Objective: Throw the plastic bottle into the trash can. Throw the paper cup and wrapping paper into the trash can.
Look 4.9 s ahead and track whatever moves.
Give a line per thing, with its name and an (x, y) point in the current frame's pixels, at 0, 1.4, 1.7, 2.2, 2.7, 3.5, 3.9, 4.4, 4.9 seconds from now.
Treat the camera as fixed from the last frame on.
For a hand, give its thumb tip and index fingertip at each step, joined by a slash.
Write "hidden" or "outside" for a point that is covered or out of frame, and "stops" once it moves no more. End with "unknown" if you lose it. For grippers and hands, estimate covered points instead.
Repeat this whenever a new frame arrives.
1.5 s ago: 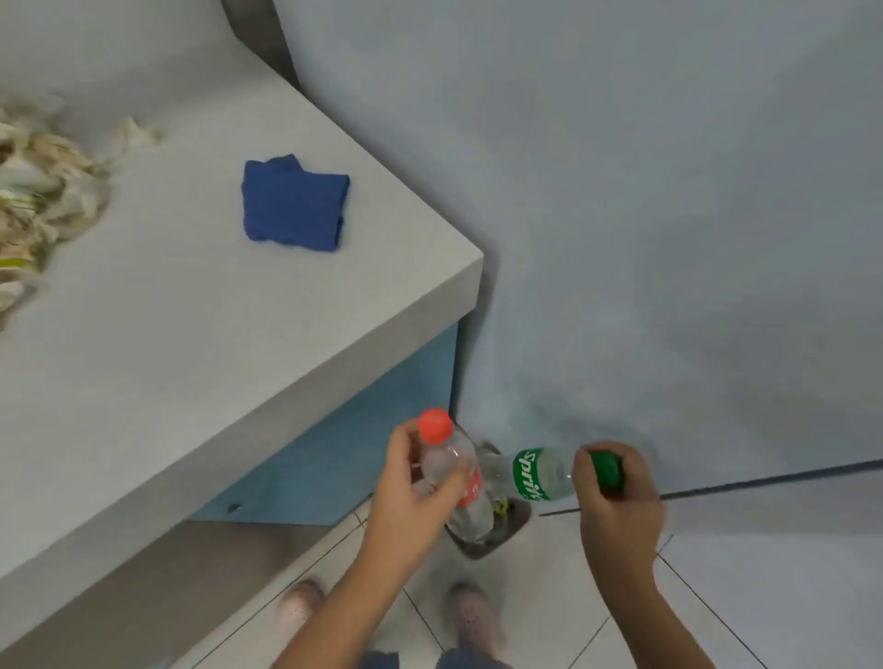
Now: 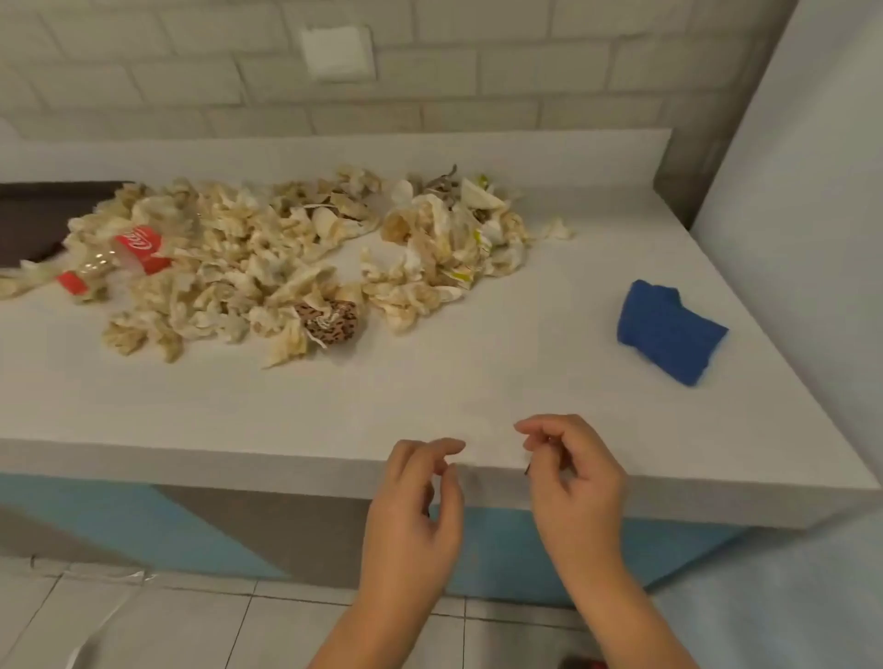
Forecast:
clear Coca-Cola bottle with red cap: (124, 257) (85, 180) (107, 132) (357, 225) (664, 568) outside outside outside outside
crushed leopard-print paper cup: (328, 321) (329, 314) (378, 273) (509, 334) outside outside outside hidden hidden
left hand: (455, 470)/(474, 449) (112, 217)/(80, 178) (134, 175)/(116, 134) (352, 268)/(340, 217) (669, 658)/(623, 524) outside outside (563, 583)/(577, 574) (307, 300)/(314, 287)
right hand: (546, 443)/(512, 432) (318, 307)/(350, 290) (378, 273)/(393, 252) (507, 349)/(506, 316) (807, 647)/(836, 643) outside outside (623, 605)/(598, 597) (444, 284)/(443, 272)

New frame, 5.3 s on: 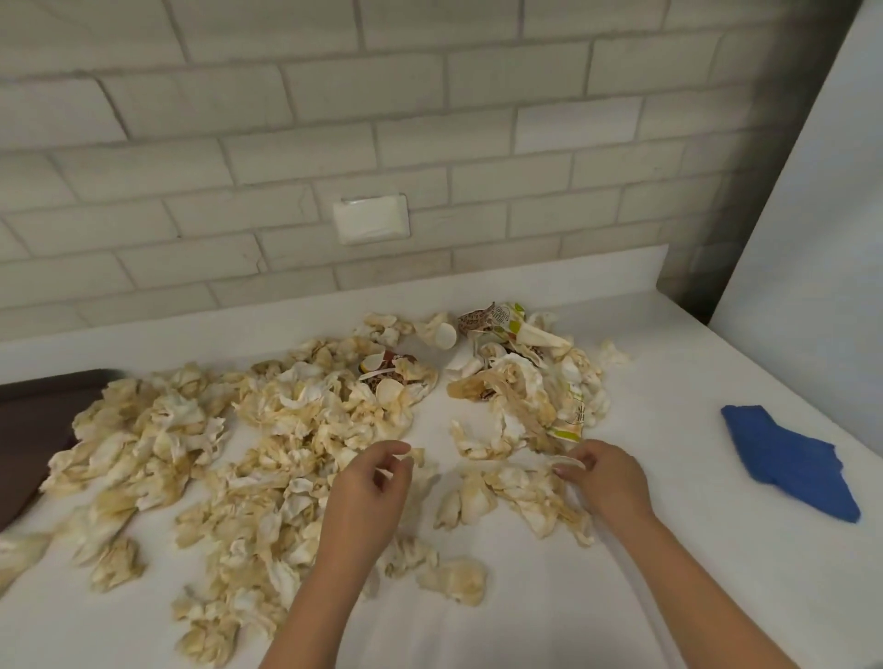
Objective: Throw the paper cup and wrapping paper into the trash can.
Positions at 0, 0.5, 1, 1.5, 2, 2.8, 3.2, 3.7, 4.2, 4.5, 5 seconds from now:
crushed leopard-print paper cup: hidden (390, 391) (412, 383) (413, 357) (430, 360) outside outside outside outside stops
crushed fruit-print paper cup: (566, 432) (566, 432) (561, 421) (544, 354) (610, 412) outside outside outside hidden hidden hidden
left hand: (407, 457)/(412, 447) (392, 396)/(389, 380) (424, 396)/(401, 374) (422, 370)/(407, 367) (430, 364)/(427, 358) outside outside outside outside outside (443, 474)/(453, 470)
right hand: (553, 465)/(563, 465) (594, 351)/(597, 355) (561, 407)/(574, 406) (540, 377)/(554, 338) (619, 407)/(639, 369) outside outside outside outside outside (533, 444)/(523, 434)

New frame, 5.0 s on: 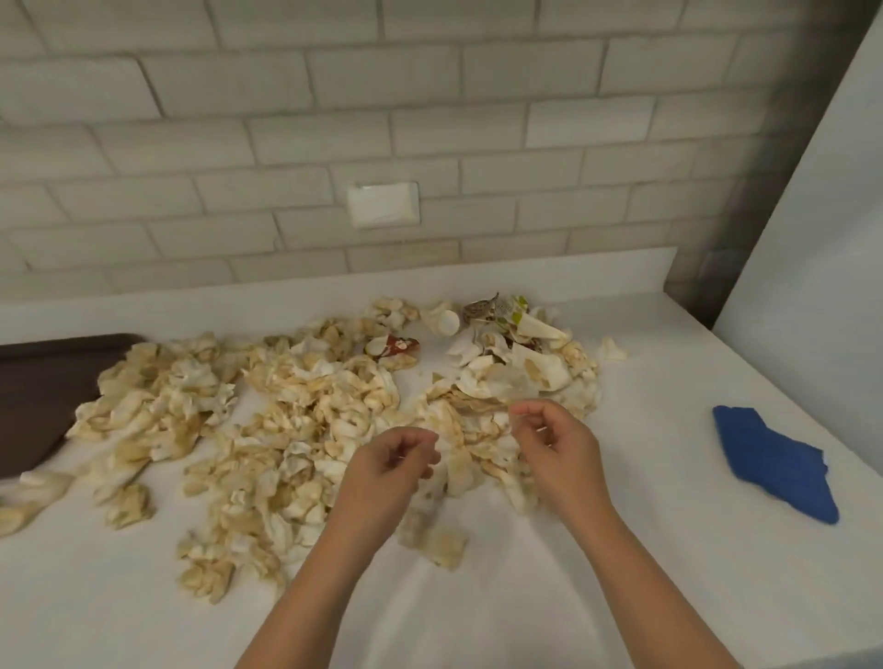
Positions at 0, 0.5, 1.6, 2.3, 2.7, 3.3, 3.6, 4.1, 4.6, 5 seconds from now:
stained flat white paper: (541, 367) (536, 367) outside outside outside outside hidden hidden hidden hidden
crushed red paper cup: (393, 346) (402, 342) outside outside outside outside stops
flattened white paper cup: (541, 328) (541, 328) (541, 328) (541, 328) (541, 328) (541, 328) (541, 328) (537, 325) (530, 331) (563, 320)
left hand: (428, 441)/(438, 439) (406, 335)/(392, 310) outside outside outside outside (681, 523)/(682, 514) (433, 335)/(435, 339) (493, 312)/(495, 289) (485, 308)/(484, 300)
right hand: (516, 422)/(507, 412) (544, 394)/(541, 351) outside outside outside outside (759, 507)/(752, 501) (550, 327)/(551, 303) (529, 321)/(529, 313) (560, 305)/(563, 316)

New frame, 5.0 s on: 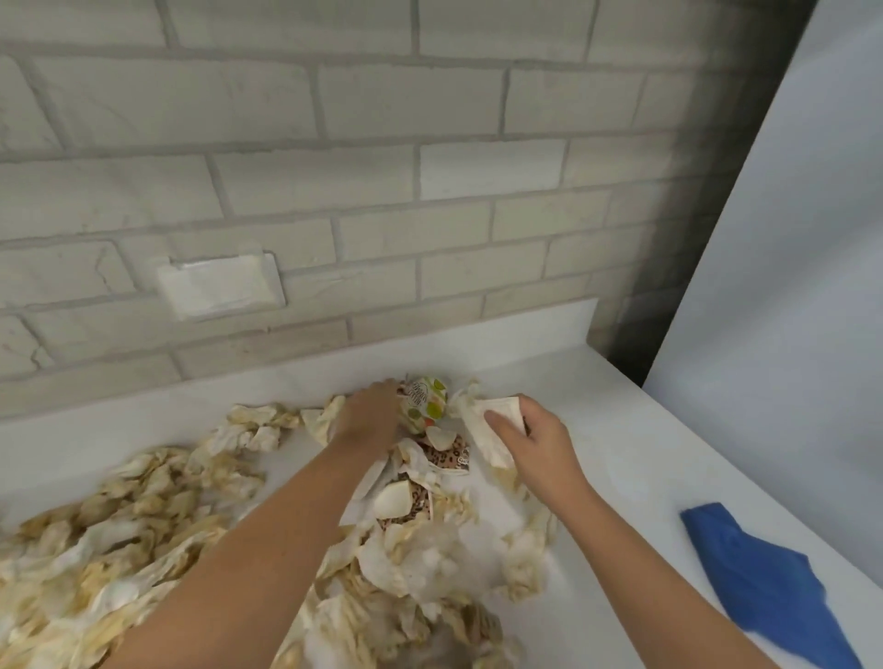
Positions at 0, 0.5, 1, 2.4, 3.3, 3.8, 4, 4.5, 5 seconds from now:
flattened white paper cup: (494, 425) outside outside outside hidden hidden hidden hidden hidden
crushed leopard-print paper cup: (402, 393) (710, 619) outside hidden hidden hidden hidden hidden hidden
crushed leopard-print paper cup: (402, 502) (402, 502) (402, 502) (402, 502) (402, 502) (402, 489) (414, 490) (378, 475) (612, 655)
crushed leopard-print paper cup: (444, 447) (444, 447) (444, 447) (444, 447) (444, 447) (439, 445) (439, 442) (440, 455) (542, 434)
left hand: (390, 403)/(388, 389) (751, 654)/(723, 602) outside outside (534, 629)/(538, 598) (421, 498)/(390, 492) (434, 505)/(398, 472) (382, 507)/(363, 447) (398, 504)/(400, 437)
right hand: (490, 412)/(495, 429) (863, 636)/(851, 632) outside outside (627, 607)/(629, 624) (452, 440)/(433, 421) (434, 459)/(425, 421) (436, 486)/(425, 433) (553, 460)/(545, 406)

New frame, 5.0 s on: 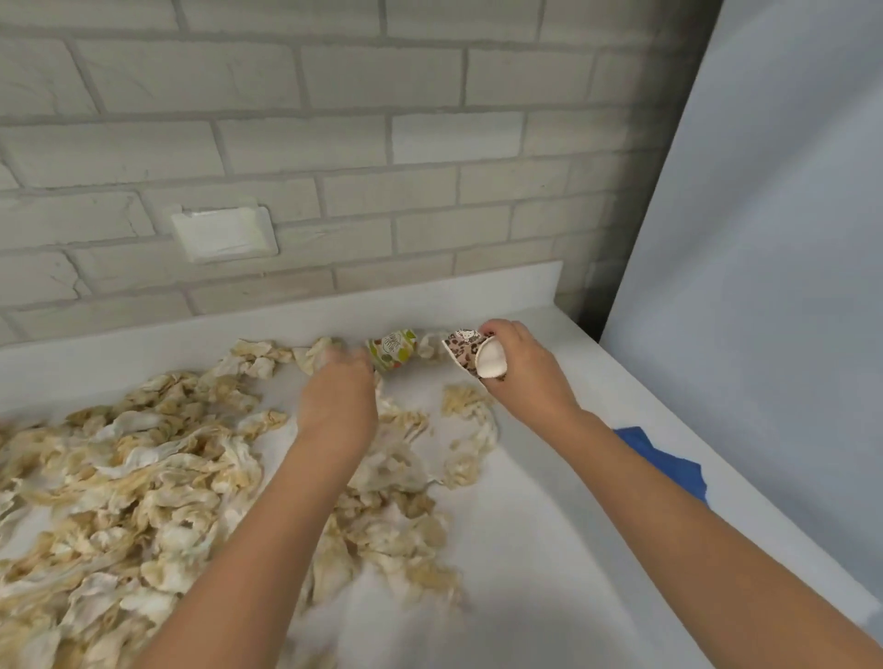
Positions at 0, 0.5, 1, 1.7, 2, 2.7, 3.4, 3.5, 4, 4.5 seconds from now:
crushed leopard-print paper cup: (514, 511) outside outside outside hidden hidden hidden hidden hidden hidden
crushed leopard-print paper cup: (476, 353) outside outside outside hidden hidden hidden hidden hidden hidden
crushed white paper cup: (317, 355) (317, 355) (317, 355) (317, 355) (317, 355) (317, 355) (341, 352) (338, 343) (324, 349) (626, 557)
crushed fruit-print paper cup: (392, 349) (392, 349) (392, 349) (392, 349) (392, 349) (392, 349) (379, 344) (383, 337) (417, 351) (754, 559)
left hand: (353, 395)/(358, 348) outside outside outside outside (296, 378)/(307, 370) (324, 363)/(342, 327) (325, 363)/(334, 326) (325, 348)/(316, 329) (645, 551)/(653, 519)
right hand: (484, 374)/(480, 331) outside outside outside outside (392, 355)/(384, 342) (390, 347)/(381, 335) (388, 339)/(388, 337) (410, 358)/(409, 355) (742, 578)/(737, 557)

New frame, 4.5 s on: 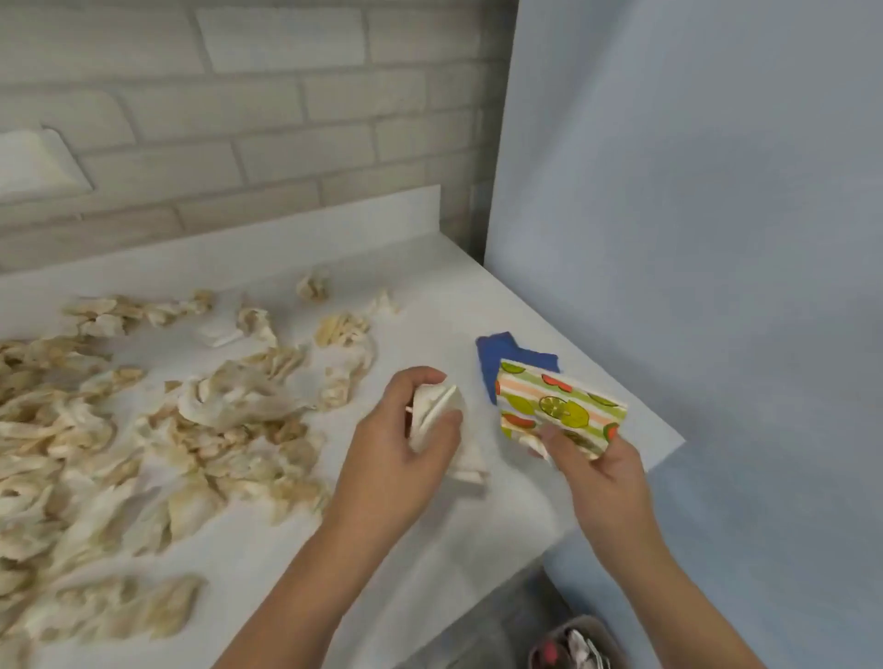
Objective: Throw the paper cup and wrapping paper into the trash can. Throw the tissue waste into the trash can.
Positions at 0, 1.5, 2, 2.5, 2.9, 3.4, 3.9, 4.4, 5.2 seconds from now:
crushed white paper cup: (441, 425) outside outside hidden hidden hidden hidden hidden hidden
crushed fruit-print paper cup: (559, 410) outside (619, 668) hidden hidden hidden hidden hidden hidden
small white paper scrap: (221, 332) (221, 332) (221, 332) (221, 332) (221, 332) (212, 334) (203, 336) (175, 353) (295, 303)
left hand: (455, 416)/(454, 384) outside outside (564, 655)/(567, 651) (211, 492)/(225, 477) outside outside (111, 445)/(41, 386) (257, 403)/(221, 354)
right hand: (543, 425)/(537, 408) outside outside/(586, 652) (608, 605)/(596, 578) (316, 410)/(313, 414) (189, 325)/(165, 299) (177, 356)/(197, 342) (135, 377)/(155, 357) (250, 310)/(280, 316)

